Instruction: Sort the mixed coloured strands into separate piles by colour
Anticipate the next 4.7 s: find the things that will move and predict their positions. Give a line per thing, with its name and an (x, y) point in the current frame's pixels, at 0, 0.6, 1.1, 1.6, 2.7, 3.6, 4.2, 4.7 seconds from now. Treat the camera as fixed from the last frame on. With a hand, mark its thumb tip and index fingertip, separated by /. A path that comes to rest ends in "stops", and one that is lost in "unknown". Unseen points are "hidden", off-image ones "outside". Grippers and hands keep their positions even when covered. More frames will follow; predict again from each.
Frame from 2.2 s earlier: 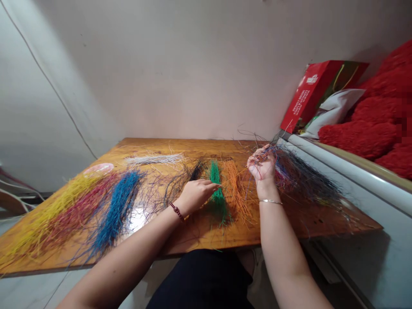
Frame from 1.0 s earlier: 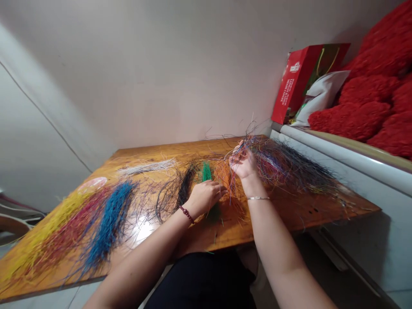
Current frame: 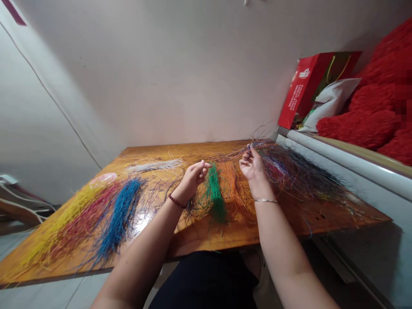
bunch of mixed coloured strands: (248, 149) (246, 149) (248, 149) (257, 149) (267, 152) stops
left hand: (205, 163)/(210, 169) (208, 164)/(211, 169) (204, 165)/(202, 167) (184, 155)/(185, 157) (180, 151)/(180, 154) (218, 179)/(217, 180) (207, 167)/(206, 170) (202, 164)/(201, 167)
right hand: (250, 146)/(250, 150) (247, 146)/(248, 152) (249, 147)/(250, 151) (258, 147)/(258, 150) (268, 148)/(268, 151) (270, 147)/(271, 148) stops

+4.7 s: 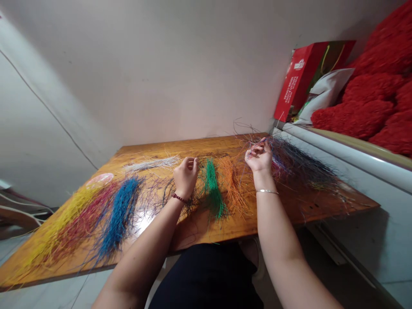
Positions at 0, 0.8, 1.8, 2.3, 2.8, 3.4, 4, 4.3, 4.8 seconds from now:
left hand: (198, 160)/(197, 163) (209, 169)/(208, 171) (221, 180)/(223, 180) (218, 181)/(217, 182) (216, 188)/(215, 189) (216, 183)/(215, 184) (227, 185)/(227, 186) (221, 179)/(219, 180) (216, 177)/(215, 177)

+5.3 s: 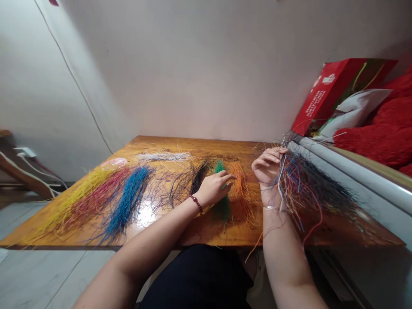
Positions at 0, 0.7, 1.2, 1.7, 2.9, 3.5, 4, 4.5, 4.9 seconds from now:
bunch of mixed coloured strands: (283, 165) (272, 163) (242, 161) (226, 166) (222, 163) (222, 163) (223, 164) (235, 162) (239, 163)
left hand: (232, 184)/(236, 180) (216, 160)/(217, 161) (135, 169)/(133, 179) (129, 177)/(122, 187) (216, 174)/(213, 180) (209, 176)/(206, 183) (193, 186)/(188, 192) (145, 187)/(141, 189) (167, 176)/(165, 180)
right hand: (280, 150)/(287, 153) (269, 152)/(273, 157) (242, 152)/(243, 153) (228, 157)/(229, 159) (221, 160)/(221, 165) (222, 160)/(221, 164) (224, 158)/(223, 162) (238, 152)/(238, 154) (240, 152)/(241, 155)

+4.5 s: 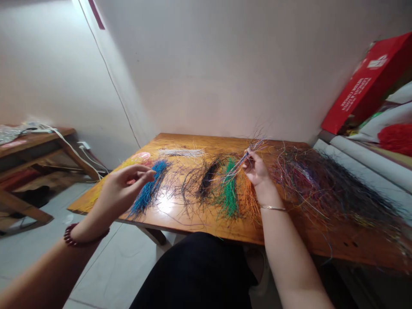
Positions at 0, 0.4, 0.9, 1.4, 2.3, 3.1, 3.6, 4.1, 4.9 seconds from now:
bunch of mixed coloured strands: (243, 160) (247, 161) (245, 162) (241, 162) (240, 163) (250, 161) (257, 161) (252, 160) (245, 163)
left hand: (158, 175)/(155, 177) (179, 169)/(177, 173) (200, 179)/(195, 183) (219, 172)/(220, 167) (223, 174)/(226, 173) (180, 172)/(183, 173) (180, 157)/(181, 156) (197, 176)/(197, 178) (217, 160)/(222, 167)
right hand: (247, 150)/(248, 152) (249, 150)/(250, 153) (247, 151)/(247, 154) (241, 154)/(240, 156) (240, 154)/(239, 156) unknown

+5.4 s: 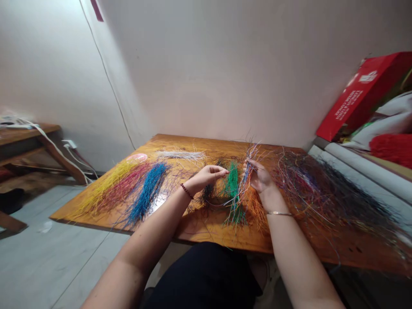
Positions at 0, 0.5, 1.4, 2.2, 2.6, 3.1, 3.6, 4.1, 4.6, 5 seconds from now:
bunch of mixed coloured strands: (247, 171) (257, 168) (254, 168) (251, 165) (249, 166) (256, 165) (254, 166) (245, 167) (249, 163) (243, 165)
left hand: (228, 174)/(227, 177) (194, 149)/(197, 154) (121, 178)/(114, 182) (242, 180)/(238, 183) (246, 179)/(239, 185) (182, 158)/(178, 161) unknown
right hand: (247, 160)/(247, 162) (258, 156)/(259, 159) (256, 156)/(257, 159) (253, 156)/(252, 159) (250, 158)/(248, 160) (258, 156)/(258, 157) (255, 156)/(256, 157) (248, 159)/(246, 162) (252, 158)/(249, 160) (244, 160)/(243, 163)

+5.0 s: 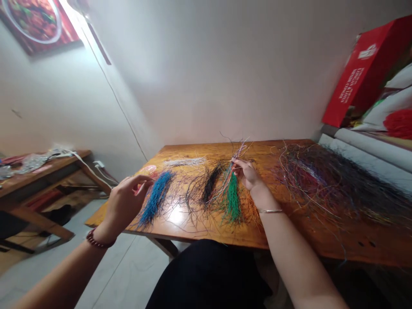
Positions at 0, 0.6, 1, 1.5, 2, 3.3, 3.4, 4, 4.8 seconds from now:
bunch of mixed coloured strands: (232, 165) (240, 161) (241, 161) (240, 163) (240, 164) (238, 164) (246, 163) (234, 168) (225, 171)
left hand: (151, 183)/(151, 183) (119, 187)/(119, 185) (102, 182)/(98, 183) (89, 175)/(86, 172) (113, 190)/(110, 189) (196, 173)/(196, 174) (191, 173)/(190, 174) (215, 167)/(216, 166) (221, 173)/(223, 179)
right hand: (232, 160)/(232, 163) (242, 155)/(243, 158) (243, 155)/(243, 157) (242, 157)/(242, 158) (241, 157)/(241, 158) (238, 157)/(238, 159) (246, 153)/(246, 155) (233, 159)/(233, 161) (223, 164)/(225, 166)

